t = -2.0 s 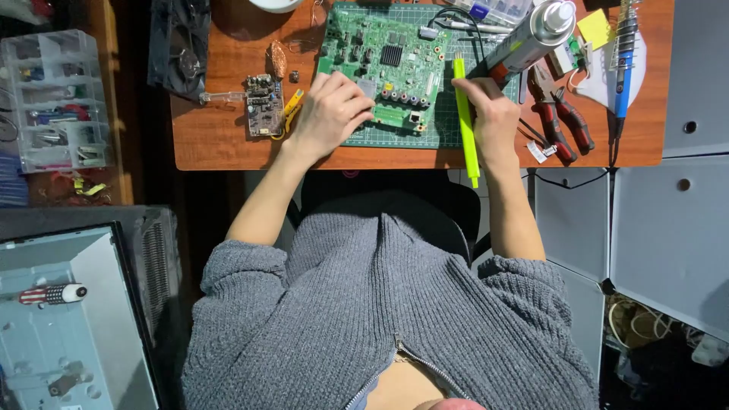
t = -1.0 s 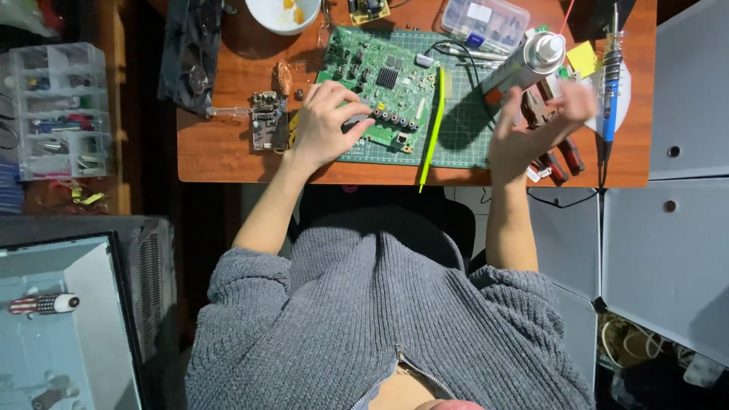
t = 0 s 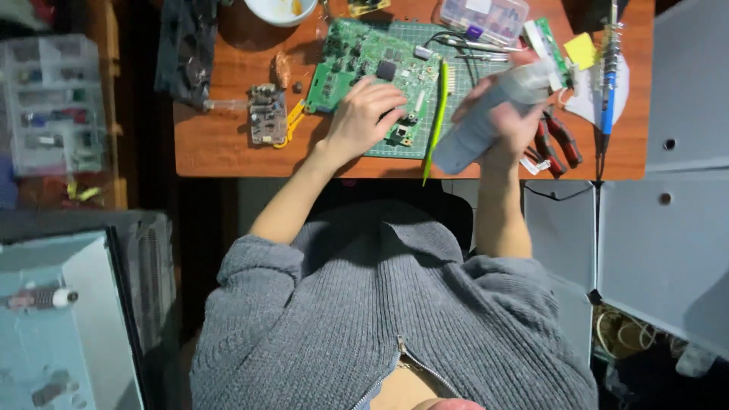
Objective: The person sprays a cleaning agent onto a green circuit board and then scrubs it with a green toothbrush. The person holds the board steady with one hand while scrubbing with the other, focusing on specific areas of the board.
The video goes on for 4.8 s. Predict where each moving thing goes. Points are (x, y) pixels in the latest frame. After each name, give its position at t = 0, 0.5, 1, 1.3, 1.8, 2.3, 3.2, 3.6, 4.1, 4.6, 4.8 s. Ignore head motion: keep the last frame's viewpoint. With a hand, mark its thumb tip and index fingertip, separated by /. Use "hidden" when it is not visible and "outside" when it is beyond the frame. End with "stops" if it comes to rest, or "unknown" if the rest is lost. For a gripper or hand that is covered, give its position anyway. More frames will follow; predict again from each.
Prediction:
aerosol spray can with red straw: (492, 117) (497, 138) (500, 147) (494, 147) (491, 147) (484, 149) (489, 145) (484, 148) (520, 95) (546, 59) (534, 55)
left hand: (405, 112)/(408, 103) (399, 99)/(412, 93) (419, 77)/(428, 55) (413, 76)/(424, 57) (416, 78)/(424, 61) (419, 78)/(423, 59) (426, 83)/(421, 58) (414, 76)/(421, 56) (415, 76)/(422, 50) (421, 76)/(423, 49) (420, 79)/(423, 52)
right hand: (490, 104)/(506, 65) (470, 133)/(480, 86) (469, 146)/(478, 106) (465, 145)/(470, 104) (463, 144)/(469, 107) (453, 146)/(459, 106) (459, 142)/(468, 101) (455, 145)/(462, 104) (502, 80)/(569, 46) (538, 49)/(605, 28) (520, 38)/(582, 17)

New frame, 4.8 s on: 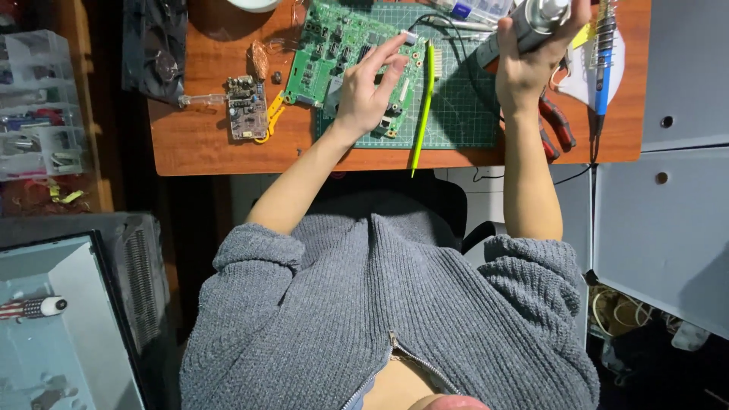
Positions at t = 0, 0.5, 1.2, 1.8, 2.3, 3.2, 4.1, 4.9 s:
lime green toothbrush: (426, 108) (426, 108) (426, 108) (423, 108) (429, 116) (474, 85) (449, 89) (438, 125)
aerosol spray can with red straw: (521, 34) (513, 34) (515, 44) stops
left hand: (401, 64)/(403, 34) (385, 58)/(401, 30) (384, 61)/(398, 29) (383, 67)/(393, 29) (377, 79)/(390, 52) (400, 135)/(401, 50) (387, 123)/(396, 62) (384, 128)/(401, 60)
right hand: (505, 16)/outside (501, 15)/outside (494, 27)/(544, 6) (434, 87)/(422, 84) (445, 100)/(431, 97) (438, 76)/(434, 82) (404, 89)/(404, 94) (405, 110)/(400, 108)

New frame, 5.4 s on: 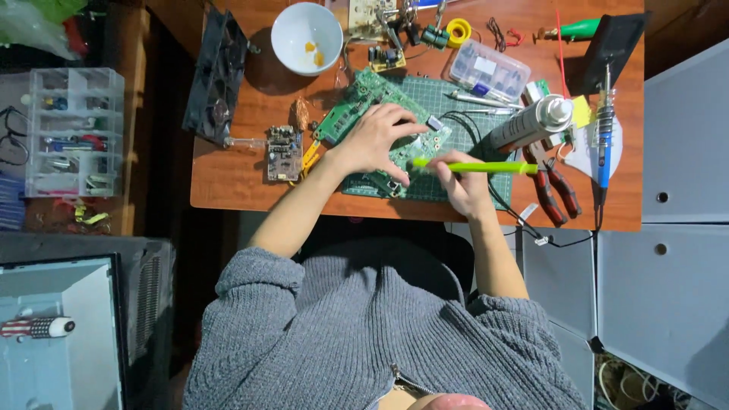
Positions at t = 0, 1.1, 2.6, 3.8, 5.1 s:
lime green toothbrush: (474, 166) (468, 176) (471, 173) (473, 172) (473, 186)
right hand: (436, 161)/(427, 163) (434, 168)/(431, 176) (440, 163)/(435, 172) (442, 160)/(436, 172) (440, 159)/(439, 176)

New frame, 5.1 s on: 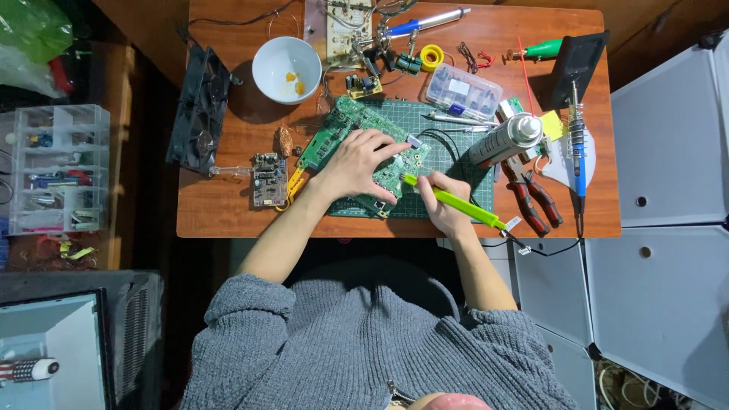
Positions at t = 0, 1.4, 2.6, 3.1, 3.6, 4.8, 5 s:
lime green toothbrush: (454, 202) (456, 208) (460, 201) (458, 202) (456, 205) (458, 174) (455, 172)
right hand: (421, 177)/(421, 193) (411, 184)/(413, 183) (418, 178)/(419, 195) (415, 176)/(419, 193) (408, 184)/(414, 198) (406, 174)/(411, 175) (410, 167)/(417, 171)

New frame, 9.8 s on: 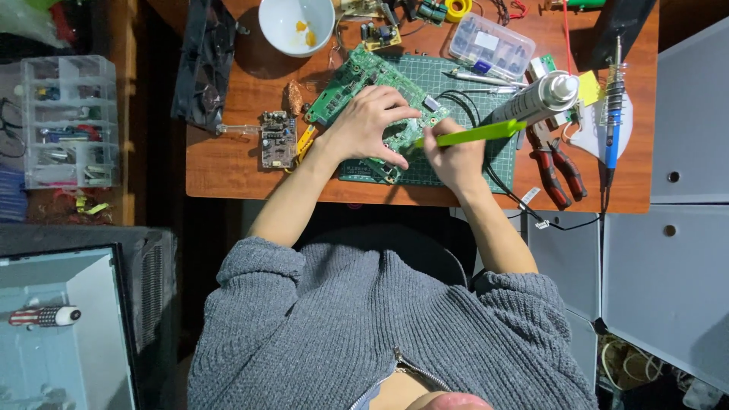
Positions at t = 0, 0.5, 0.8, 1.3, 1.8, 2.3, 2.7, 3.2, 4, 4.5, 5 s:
right hand: (425, 129)/(430, 139) (428, 128)/(433, 138) (425, 128)/(433, 142) (412, 138)/(420, 149) (422, 132)/(427, 146) (424, 130)/(430, 151) (425, 128)/(433, 154) (427, 128)/(431, 155) (424, 133)/(430, 157) (421, 136)/(429, 157) (416, 139)/(430, 163)

